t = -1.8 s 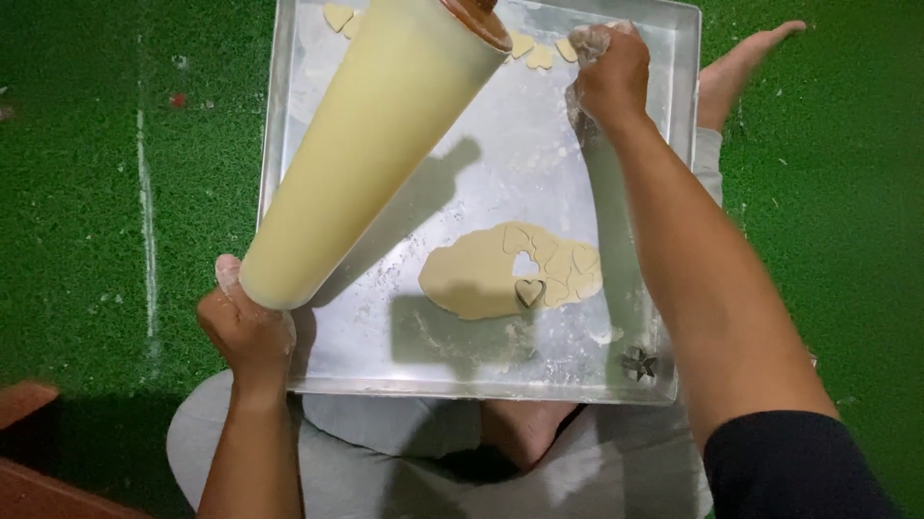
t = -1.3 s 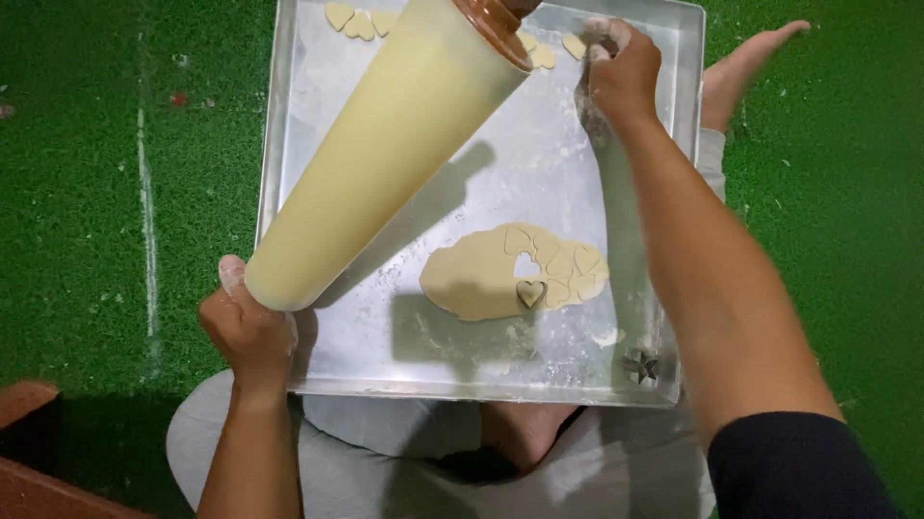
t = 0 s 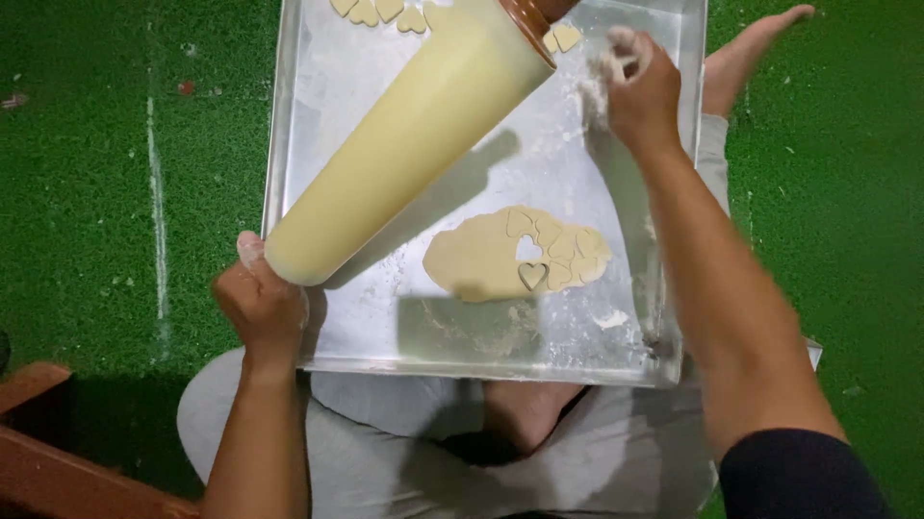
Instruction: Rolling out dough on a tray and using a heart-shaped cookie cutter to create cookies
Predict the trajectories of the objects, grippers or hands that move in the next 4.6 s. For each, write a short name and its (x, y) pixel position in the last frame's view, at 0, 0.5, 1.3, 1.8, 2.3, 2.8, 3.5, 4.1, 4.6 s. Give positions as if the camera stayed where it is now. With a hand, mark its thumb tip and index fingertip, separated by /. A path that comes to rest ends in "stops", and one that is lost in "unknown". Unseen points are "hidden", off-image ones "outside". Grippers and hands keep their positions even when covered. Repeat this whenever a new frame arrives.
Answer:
yellow rolling pin with brown handles: (407, 144) (425, 176) (355, 139) (367, 144) (384, 145) (391, 152) (393, 152) (397, 159) (396, 166)
heart-shaped metal cookie cutter: (533, 274) (522, 283) (546, 244) (493, 262) (491, 265) (487, 272) (491, 274) (489, 279) (506, 306)
left hand: (252, 239)/(290, 283) (254, 243)/(286, 274) (214, 243)/(285, 271) (217, 247)/(282, 276) (219, 248)/(283, 275) stops
right hand: (604, 68)/(611, 39) (521, 314)/(526, 268) (540, 266)/(557, 230) (489, 279)/(498, 242) (490, 277)/(496, 242) (492, 277)/(495, 242) (492, 277)/(502, 242) (496, 279)/(505, 246) (499, 286)/(512, 235)

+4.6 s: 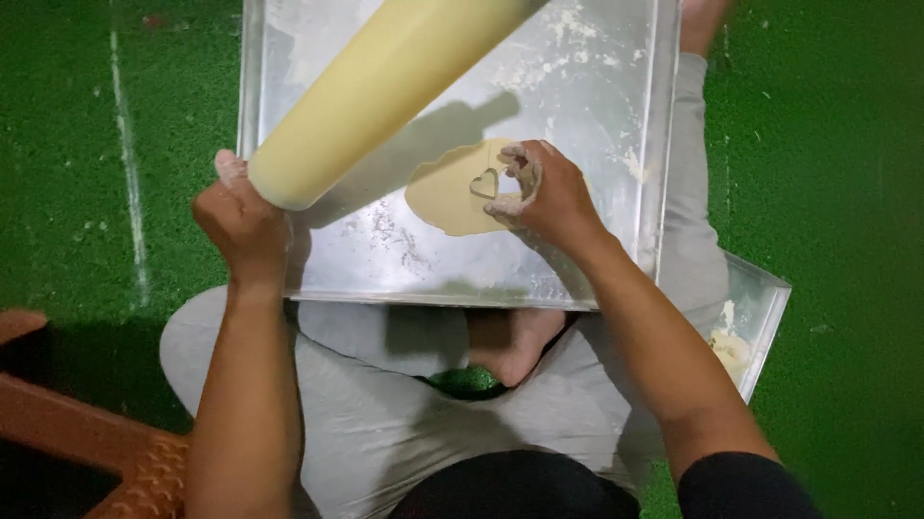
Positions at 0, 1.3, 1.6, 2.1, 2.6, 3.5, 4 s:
yellow rolling pin with brown handles: (387, 79) (456, 153) (463, 192) (458, 190) (462, 195) stops
left hand: (216, 160)/(274, 195) (289, 166)/(301, 209) (301, 173)/(313, 218) (310, 171)/(316, 214) (319, 174)/(324, 218) stops
right hand: (491, 208)/(504, 156) (741, 106)/(737, 77) (594, 137)/(603, 173) (582, 136)/(597, 175) (569, 160)/(592, 189) (577, 152)/(589, 179) (589, 150)/(585, 174)

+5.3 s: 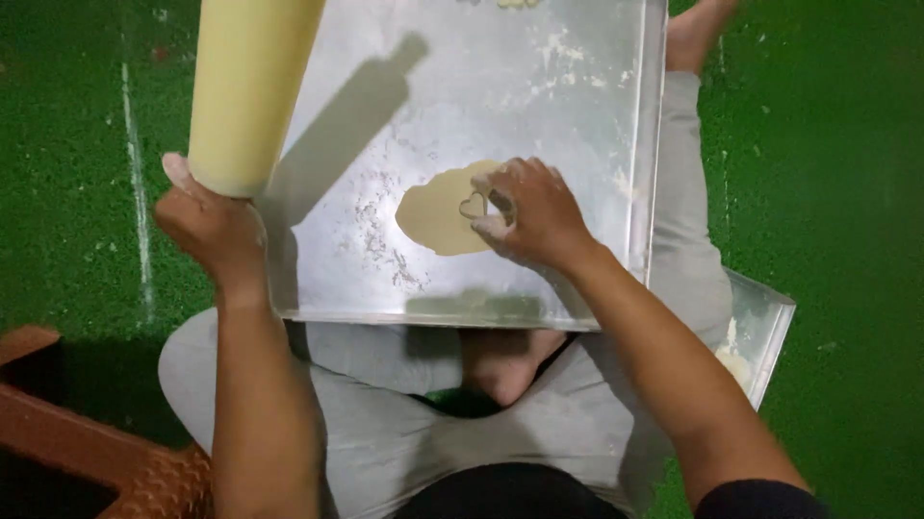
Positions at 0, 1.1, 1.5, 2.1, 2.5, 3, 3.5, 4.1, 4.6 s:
yellow rolling pin with brown handles: (257, 50) (305, 64) (324, 69) (327, 75) (340, 73) (323, 76) (324, 78) (332, 80) (333, 84)
heart-shaped metal cookie cutter: (474, 206) (448, 153) (452, 156) (446, 175) (447, 179) (448, 181) (453, 175) (443, 190) (448, 189)
right hand: (481, 226)/(480, 187) (464, 168)/(464, 144) (477, 174)/(482, 155) (468, 189)/(472, 182) (468, 200)/(472, 175) (498, 184)/(466, 166) (477, 191)/(472, 173) (465, 181)/(473, 168) (473, 177)/(479, 165)

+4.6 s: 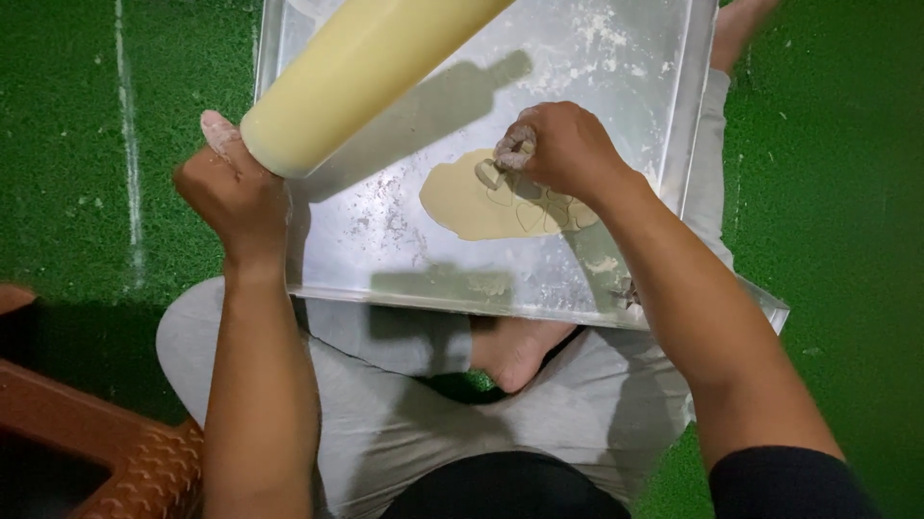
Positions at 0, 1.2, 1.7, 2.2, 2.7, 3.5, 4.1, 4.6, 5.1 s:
yellow rolling pin with brown handles: (375, 50) (368, 56) (425, 69) (500, 146) (496, 164) (488, 184) (487, 151) (487, 139) (484, 156)
left hand: (206, 120)/(266, 169) (214, 116)/(261, 174) (245, 115)/(279, 169) (350, 119)/(340, 165) (359, 129)/(343, 176) (350, 155)/(352, 206) (363, 114)/(336, 160) (360, 101)/(335, 142) (349, 121)/(346, 176)
right hand: (505, 163)/(511, 151) (516, 140)/(523, 138) (552, 128)/(548, 102) (622, 91)/(616, 93) (595, 123)/(608, 138) (592, 150)/(606, 162) (586, 108)/(602, 136) (581, 96)/(594, 120) (586, 130)/(598, 136)

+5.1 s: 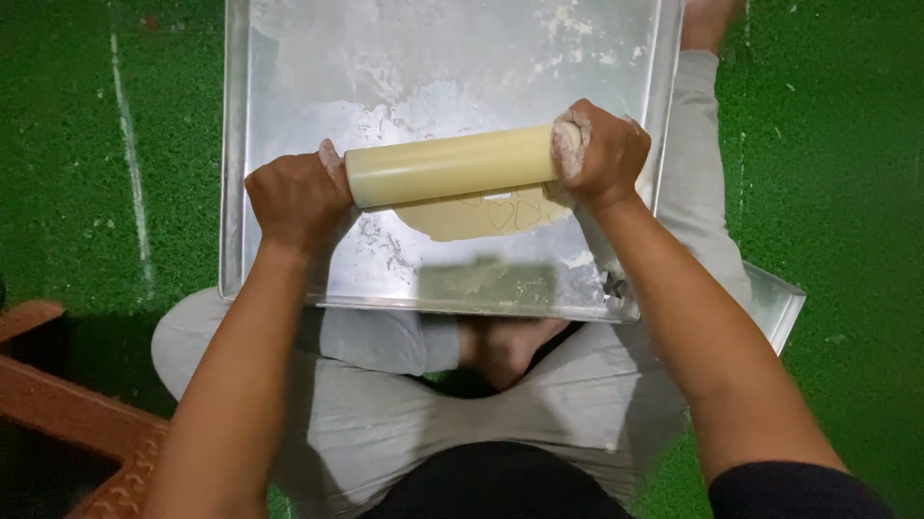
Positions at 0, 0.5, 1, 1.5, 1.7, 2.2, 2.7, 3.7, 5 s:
yellow rolling pin with brown handles: (452, 166) (445, 103) (363, 38) (343, 38) (324, 46) (328, 61) (322, 68) (326, 77) (340, 82)
heart-shaped metal cookie cutter: (464, 175) (464, 175) (459, 168) (532, 141) (515, 203) (475, 234) (480, 229) (473, 233) (474, 233)
left hand: (317, 145)/(322, 196) (280, 141)/(294, 182) (204, 143)/(257, 179) (203, 139)/(250, 182) (194, 139)/(252, 178) (189, 147)/(256, 183) (204, 142)/(251, 192) stops
right hand: (554, 131)/(568, 135) (659, 101)/(662, 64) (462, 181)/(469, 153) (530, 153)/(544, 126) (515, 219)/(534, 187) (472, 247)/(486, 213) (492, 248)/(484, 213) (478, 247)/(476, 217) (477, 251)/(487, 220)

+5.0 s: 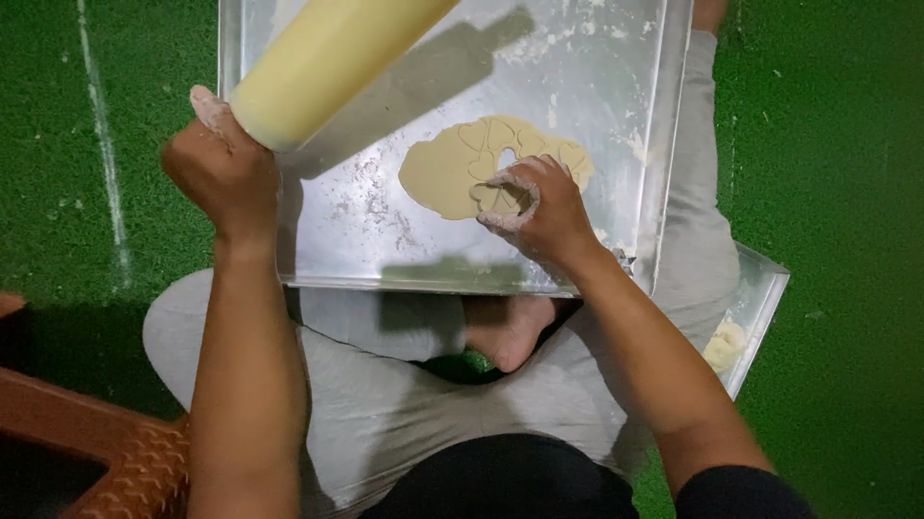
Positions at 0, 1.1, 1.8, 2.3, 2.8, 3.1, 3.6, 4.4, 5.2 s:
yellow rolling pin with brown handles: (349, 32) (475, 192) (473, 195) (473, 203) (478, 209) (470, 187) (468, 187) (333, 20) (288, 17)
heart-shaped metal cookie cutter: (487, 198) hidden hidden hidden hidden hidden hidden (486, 195) (552, 136)
left hand: (204, 91)/(247, 152) (331, 143)/(323, 197) (329, 153)/(328, 204) (333, 169)/(332, 216) (340, 173)/(337, 220) (331, 143)/(329, 197) (326, 153)/(325, 199) (196, 100)/(243, 145) (170, 105)/(250, 144)
right hand: (485, 218)/(497, 186) (590, 162)/(605, 198) (592, 172)/(606, 200) (574, 180)/(592, 198) (587, 190)/(595, 205) (586, 168)/(598, 191) (575, 166)/(594, 186) (518, 207)/(533, 179) (554, 152)/(555, 137)

